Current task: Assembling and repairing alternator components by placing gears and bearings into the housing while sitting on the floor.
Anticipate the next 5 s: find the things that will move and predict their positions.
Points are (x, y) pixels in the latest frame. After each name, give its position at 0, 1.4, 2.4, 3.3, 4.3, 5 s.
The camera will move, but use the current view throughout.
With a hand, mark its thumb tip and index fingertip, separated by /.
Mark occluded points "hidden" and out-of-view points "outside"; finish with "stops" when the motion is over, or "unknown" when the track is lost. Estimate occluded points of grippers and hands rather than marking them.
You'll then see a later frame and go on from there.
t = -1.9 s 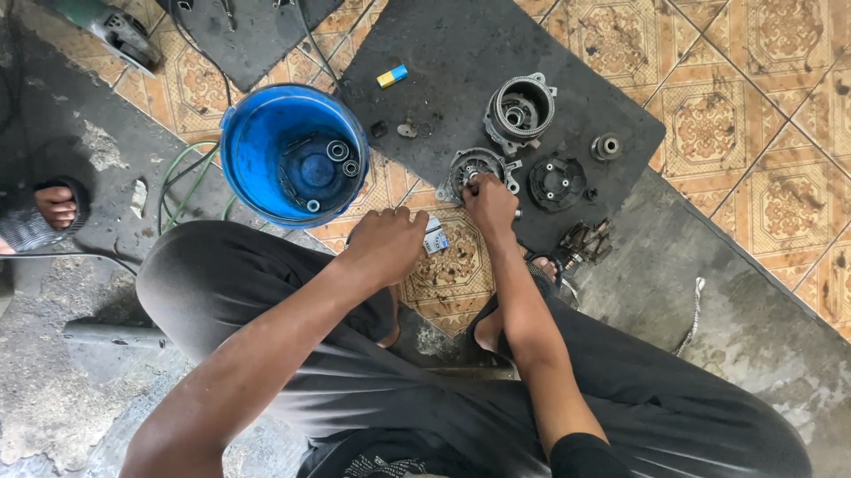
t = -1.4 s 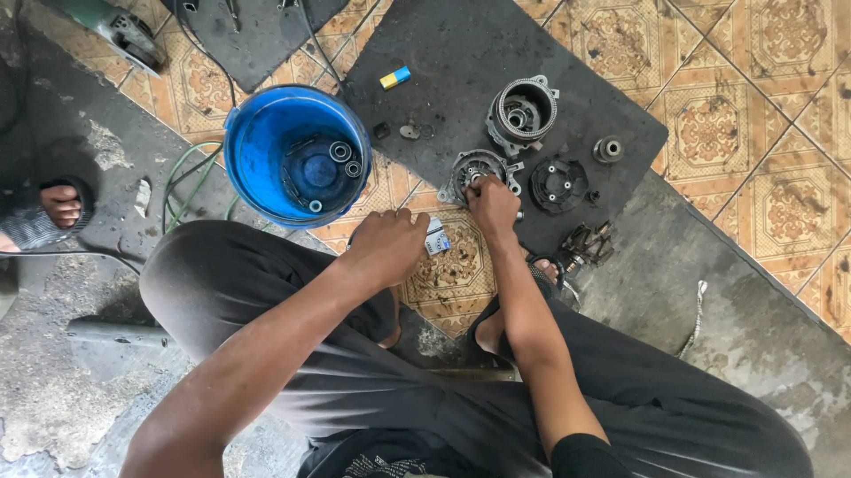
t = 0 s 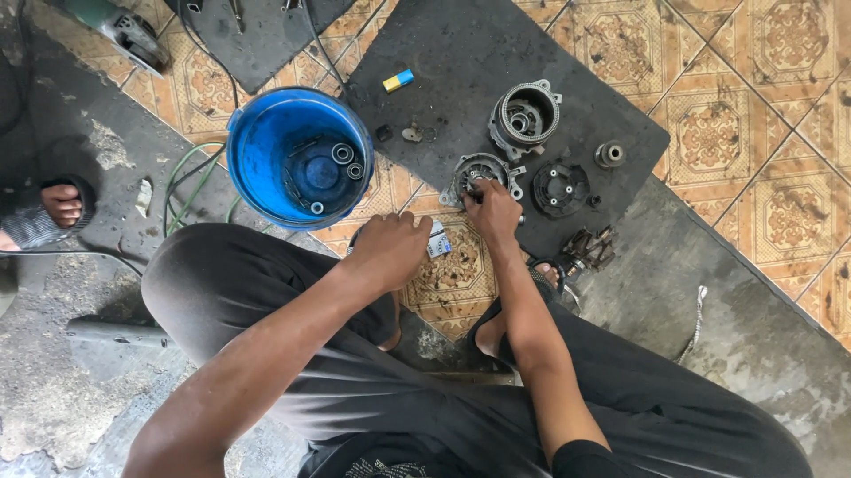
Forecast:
left hand: (421, 257)/(419, 225) (422, 254)/(417, 230) (424, 255)/(418, 225) (223, 177)/(211, 130) outside outside
right hand: (466, 198)/(475, 189) (467, 194)/(474, 191) (469, 194)/(473, 190) (464, 174)/(473, 155) (369, 103)/(372, 94) (406, 101)/(407, 97)

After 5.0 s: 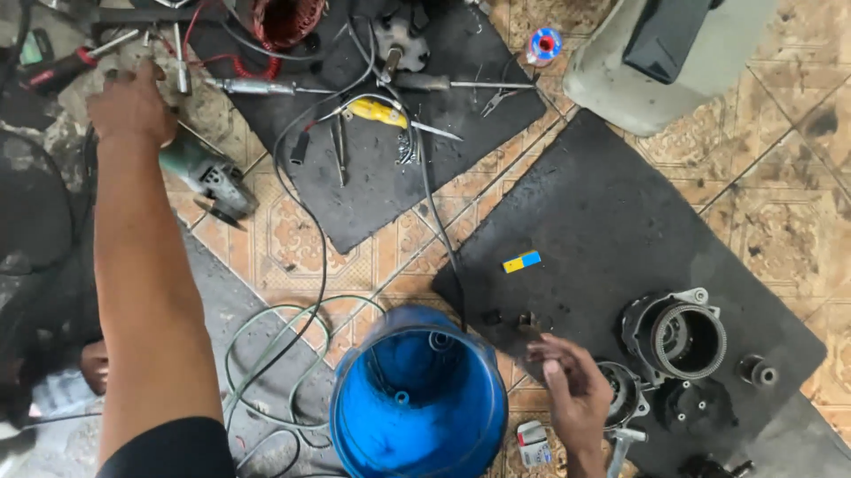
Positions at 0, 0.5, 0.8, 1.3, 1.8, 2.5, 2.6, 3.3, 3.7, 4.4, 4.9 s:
dark-handled screwdriver with metal cap: hidden (94, 83) (106, 80) (138, 72) (668, 477) outside outside (682, 426) (677, 415) stops
left hand: (167, 111)/(159, 82) (162, 117)/(130, 102) (145, 83)/(129, 99) (155, 100)/(146, 98) (615, 466)/(701, 477) (608, 414)/(604, 390) (603, 415)/(602, 392) (641, 401)/(643, 385) (638, 402)/(636, 391) (641, 406)/(639, 391) (633, 402)/(642, 396)
right hand: (551, 362)/(545, 342) (542, 350)/(532, 331) (542, 342)/(531, 326) (552, 368)/(546, 336) outside/(690, 436) outside/(747, 474) outside outside/(722, 460) (696, 463)/(711, 445) (692, 459)/(713, 441) (693, 471)/(716, 442)

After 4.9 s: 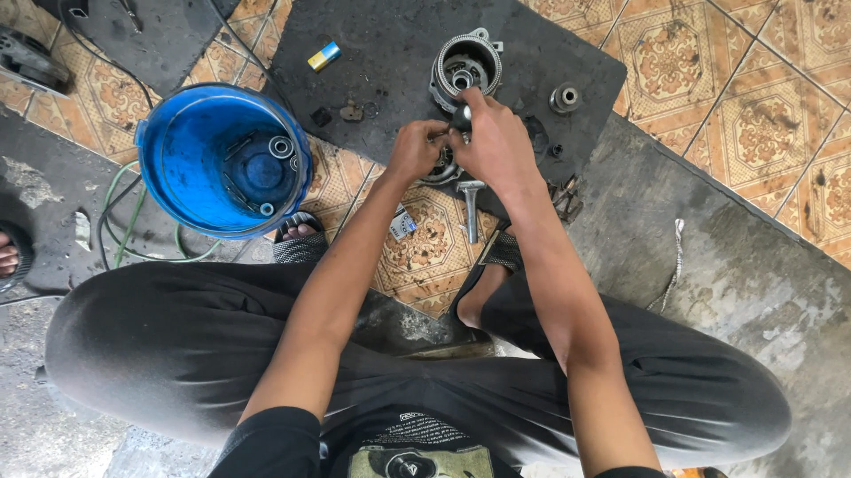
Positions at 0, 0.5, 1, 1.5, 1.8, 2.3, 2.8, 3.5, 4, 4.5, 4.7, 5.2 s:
left hand: (448, 137)/(455, 131) (440, 143)/(447, 131) (441, 147)/(445, 136) (443, 149)/(447, 140) (443, 148)/(446, 138) (458, 147)/(448, 128) (470, 143)/(462, 111) (465, 138)/(465, 85) (464, 138)/(466, 89) (470, 138)/(473, 89) (463, 139)/(469, 96) (472, 141)/(468, 93)
right hand: (452, 133)/(460, 99) (457, 128)/(469, 108) (454, 126)/(468, 106) (457, 129)/(484, 115) (448, 122)/(484, 126) (440, 113)/(469, 79) (458, 124)/(465, 106) (458, 130)/(456, 107) (445, 131)/(468, 108) (456, 135)/(467, 120) (445, 133)/(469, 115) (467, 138)/(470, 108)

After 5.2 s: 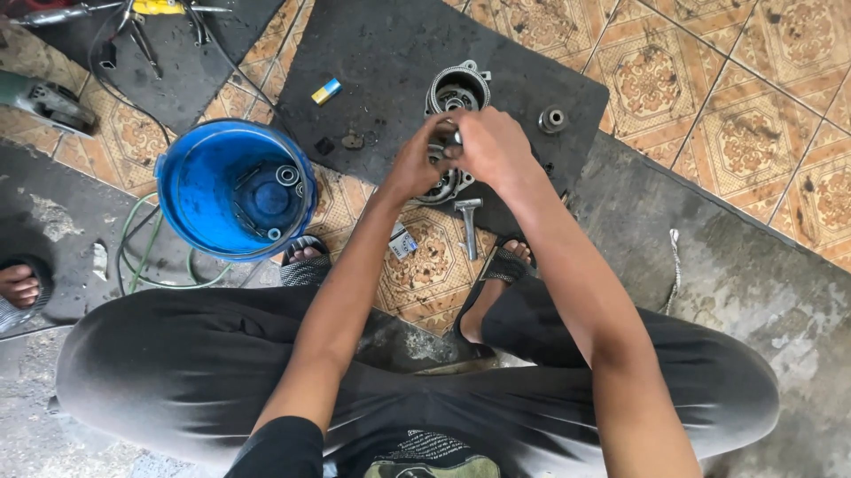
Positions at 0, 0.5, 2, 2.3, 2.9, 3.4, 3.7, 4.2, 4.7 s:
left hand: (461, 160)/(455, 117) (454, 159)/(458, 115) (458, 161)/(452, 104) (456, 158)/(456, 115) (454, 155)/(458, 112) (453, 161)/(450, 112) (439, 172)/(427, 130) (393, 174)/(389, 152) (395, 182)/(390, 166)
right hand: (456, 157)/(457, 130) (436, 159)/(458, 130) (444, 160)/(448, 132) (449, 152)/(463, 132) (448, 150)/(465, 131) (455, 163)/(452, 129) (457, 155)/(468, 137) (462, 161)/(463, 149) (455, 156)/(462, 144)

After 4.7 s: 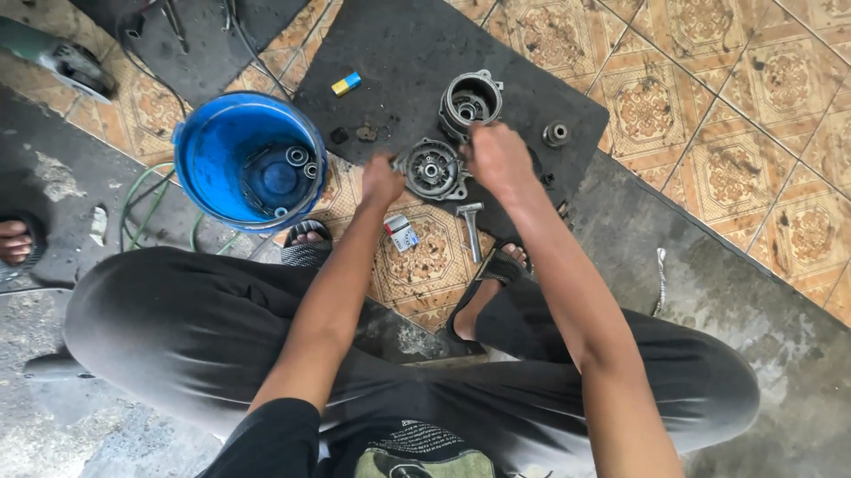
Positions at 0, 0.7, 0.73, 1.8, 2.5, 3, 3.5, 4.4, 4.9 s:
dark-handled screwdriver with metal cap: (468, 141) (448, 148) (448, 148) (443, 153) (439, 153) (434, 153) (442, 143) (444, 149) (446, 149)
left hand: (403, 177)/(399, 161) (430, 176)/(429, 154) (433, 177)/(432, 154) (436, 167)/(436, 158) (447, 173)/(434, 169) (441, 166)/(438, 148) (446, 172)/(443, 116) (447, 173)/(449, 121) (446, 173)/(453, 128)
right hand: (467, 151)/(475, 141) (448, 158)/(449, 143) (448, 158)/(449, 143) (442, 159)/(443, 142) (446, 163)/(443, 130) (438, 163)/(443, 142) (437, 157)/(452, 141) (441, 164)/(441, 137) (438, 157)/(448, 138)

